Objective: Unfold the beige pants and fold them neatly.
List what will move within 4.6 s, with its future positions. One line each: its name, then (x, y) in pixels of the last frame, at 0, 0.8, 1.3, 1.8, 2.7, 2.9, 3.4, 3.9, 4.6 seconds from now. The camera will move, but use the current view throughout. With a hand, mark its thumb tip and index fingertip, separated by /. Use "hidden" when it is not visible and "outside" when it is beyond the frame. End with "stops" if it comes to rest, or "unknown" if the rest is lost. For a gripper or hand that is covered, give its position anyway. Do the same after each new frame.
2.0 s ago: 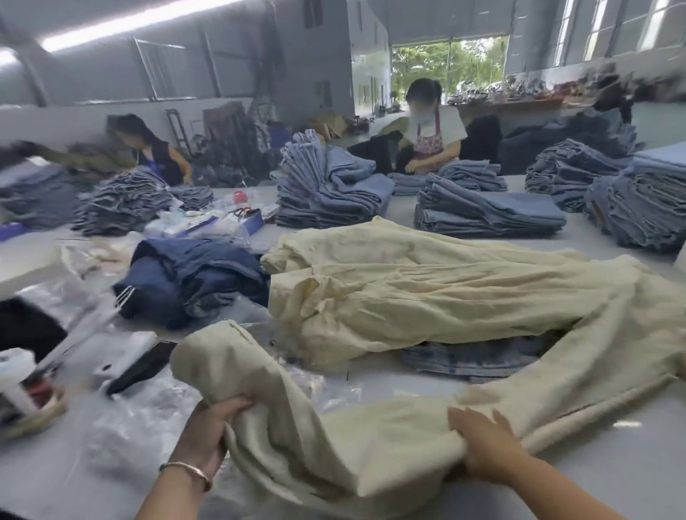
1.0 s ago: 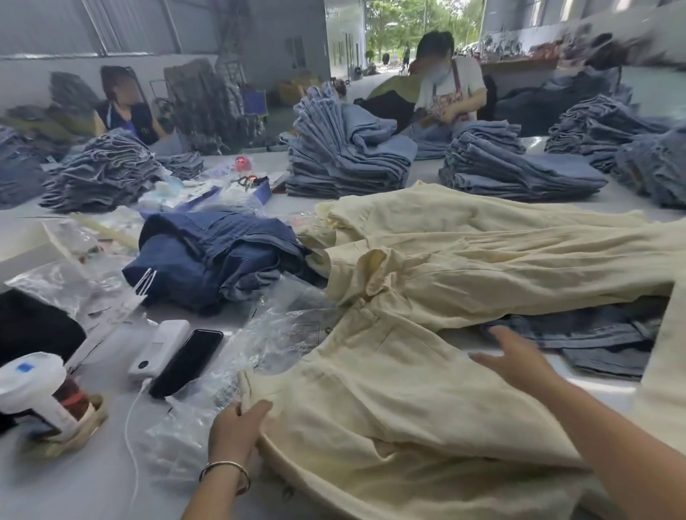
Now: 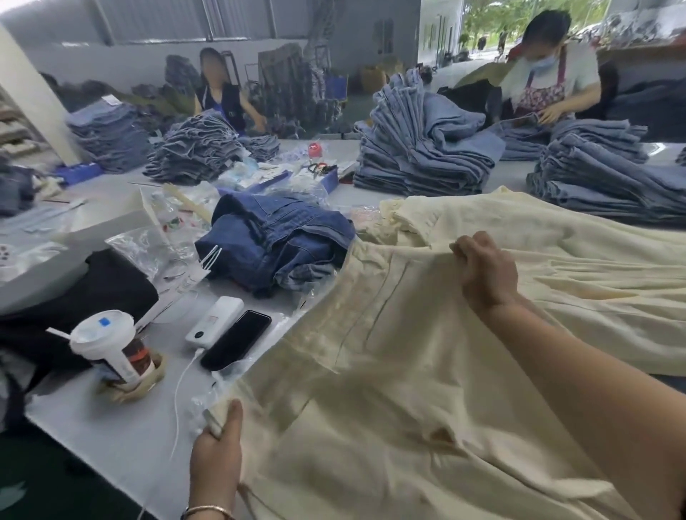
beige pants: (429, 418) (493, 457) (569, 463) (635, 502) (585, 497) (631, 495) outside (631, 425) (595, 460)
left hand: (239, 401)/(245, 427) (385, 422)/(378, 389) (576, 465)/(561, 423) outside outside (605, 477)/(602, 462) (635, 386)/(626, 387) (597, 343)/(580, 318) outside
right hand: (460, 250)/(459, 253) outside/(621, 494) outside outside outside outside outside outside outside

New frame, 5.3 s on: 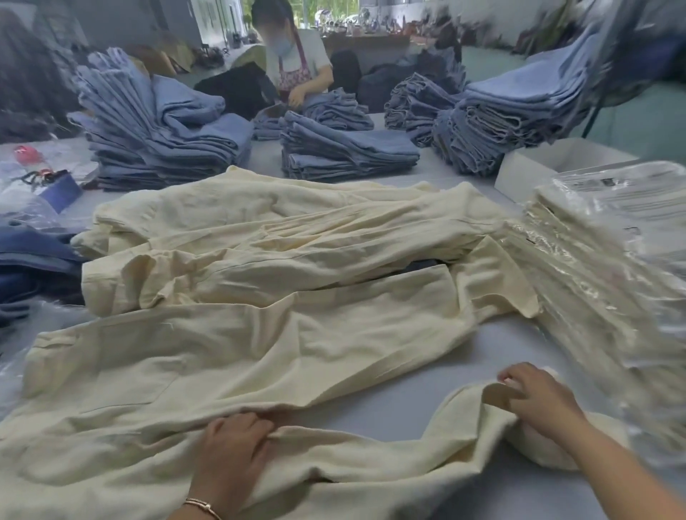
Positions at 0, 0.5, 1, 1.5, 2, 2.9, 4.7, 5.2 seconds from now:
beige pants: (268, 407) (272, 395) (288, 377) (395, 368) (360, 388) (308, 404) hidden hidden
left hand: (276, 440)/(276, 430) (261, 409)/(259, 429) (350, 431)/(344, 399) (322, 388)/(328, 390) (343, 404)/(343, 385) (101, 473)/(81, 456) unknown
right hand: (508, 398)/(496, 382) (552, 345)/(547, 353) (529, 396)/(527, 375) (641, 372)/(644, 371) (524, 335)/(505, 322) unknown

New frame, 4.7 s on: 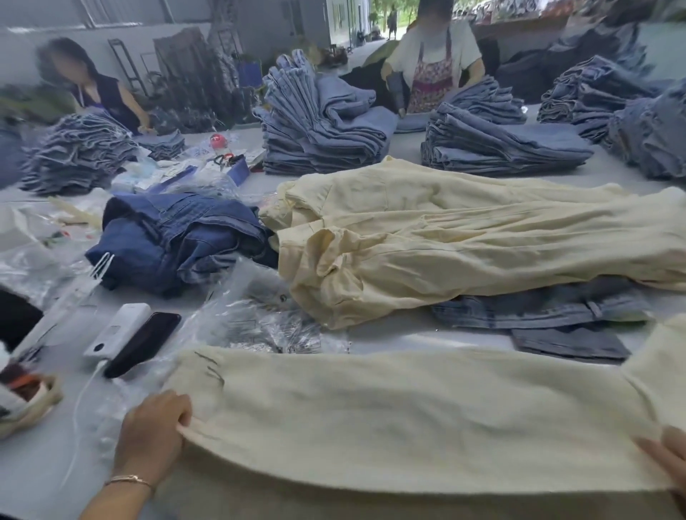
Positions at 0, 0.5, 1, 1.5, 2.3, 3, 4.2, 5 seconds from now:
beige pants: hidden hidden hidden (467, 472) (564, 471) (629, 453) outside outside

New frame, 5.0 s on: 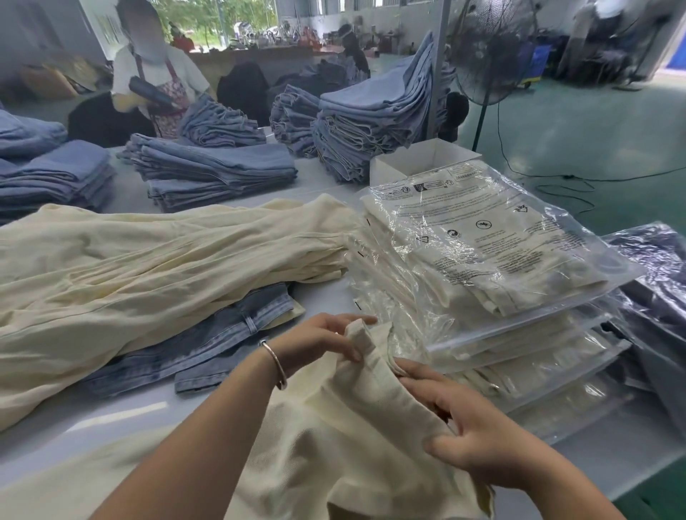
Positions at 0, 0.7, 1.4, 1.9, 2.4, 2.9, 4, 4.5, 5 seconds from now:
beige pants: (279, 466) (311, 449) (309, 457) (319, 458) (308, 448) (312, 449) (170, 508) outside outside
left hand: (356, 360)/(368, 351) (378, 310)/(383, 303) (387, 341)/(385, 345) (386, 345)/(381, 346) (370, 336)/(375, 336) (377, 337)/(366, 338) outside outside outside
right hand: (430, 438)/(372, 379) (435, 409)/(438, 441) (448, 377)/(416, 381) (423, 470)/(412, 408) (435, 428)/(454, 442) (451, 453)/(480, 467) (349, 426)/(335, 412) outside outside

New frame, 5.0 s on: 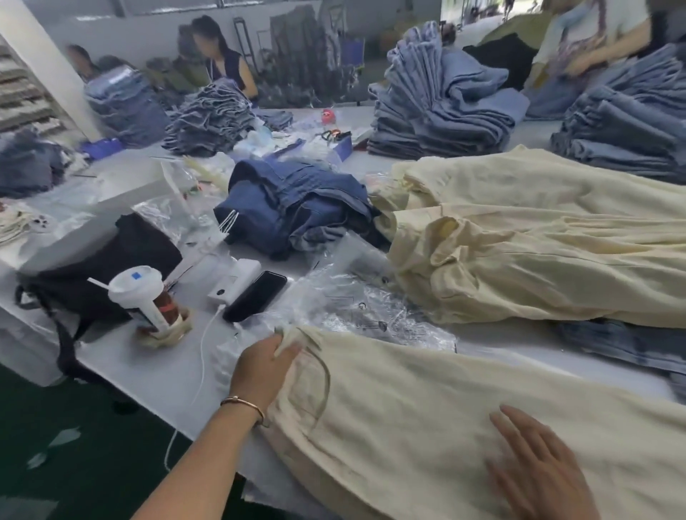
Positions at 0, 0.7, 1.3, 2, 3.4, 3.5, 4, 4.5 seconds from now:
beige pants: (493, 429) (484, 439) (523, 475) (569, 489) outside outside outside (490, 463)
left hand: (300, 340)/(284, 361) (284, 375)/(274, 378) (239, 385)/(232, 392) (348, 380)/(312, 371) outside outside outside (524, 450)/(537, 454)
right hand: (493, 438)/(493, 417) (450, 494)/(453, 462) outside outside outside outside outside outside/(547, 503)

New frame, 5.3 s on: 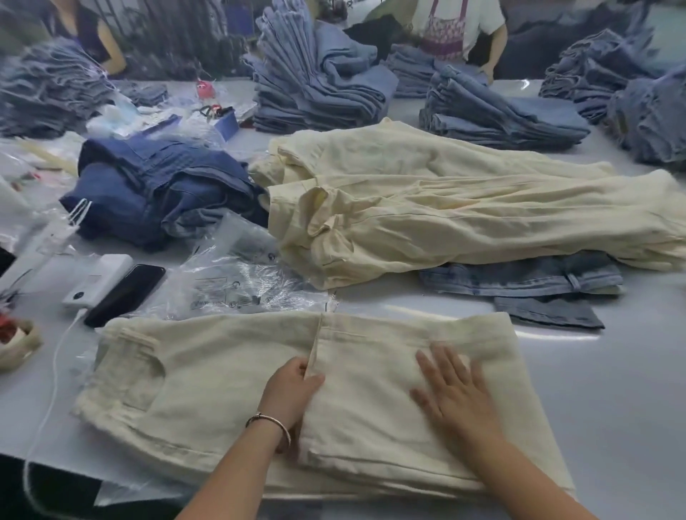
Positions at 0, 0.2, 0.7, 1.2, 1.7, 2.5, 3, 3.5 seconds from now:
beige pants: (327, 402) (328, 403) (335, 403) (341, 396) (432, 414) (446, 403) (448, 398) (503, 412)
left hand: (326, 373)/(323, 372) (251, 375)/(253, 378) (139, 404)/(91, 431) (154, 350)/(147, 343) (471, 403)/(465, 392) (388, 362)/(382, 326) (389, 365)/(389, 327) (426, 375)/(407, 366)
right hand: (416, 380)/(423, 340) (401, 377)/(412, 341) (307, 401)/(321, 376) (311, 389)/(315, 357) (484, 374)/(473, 354) (448, 377)/(438, 336) (452, 370)/(446, 328) (513, 380)/(499, 345)

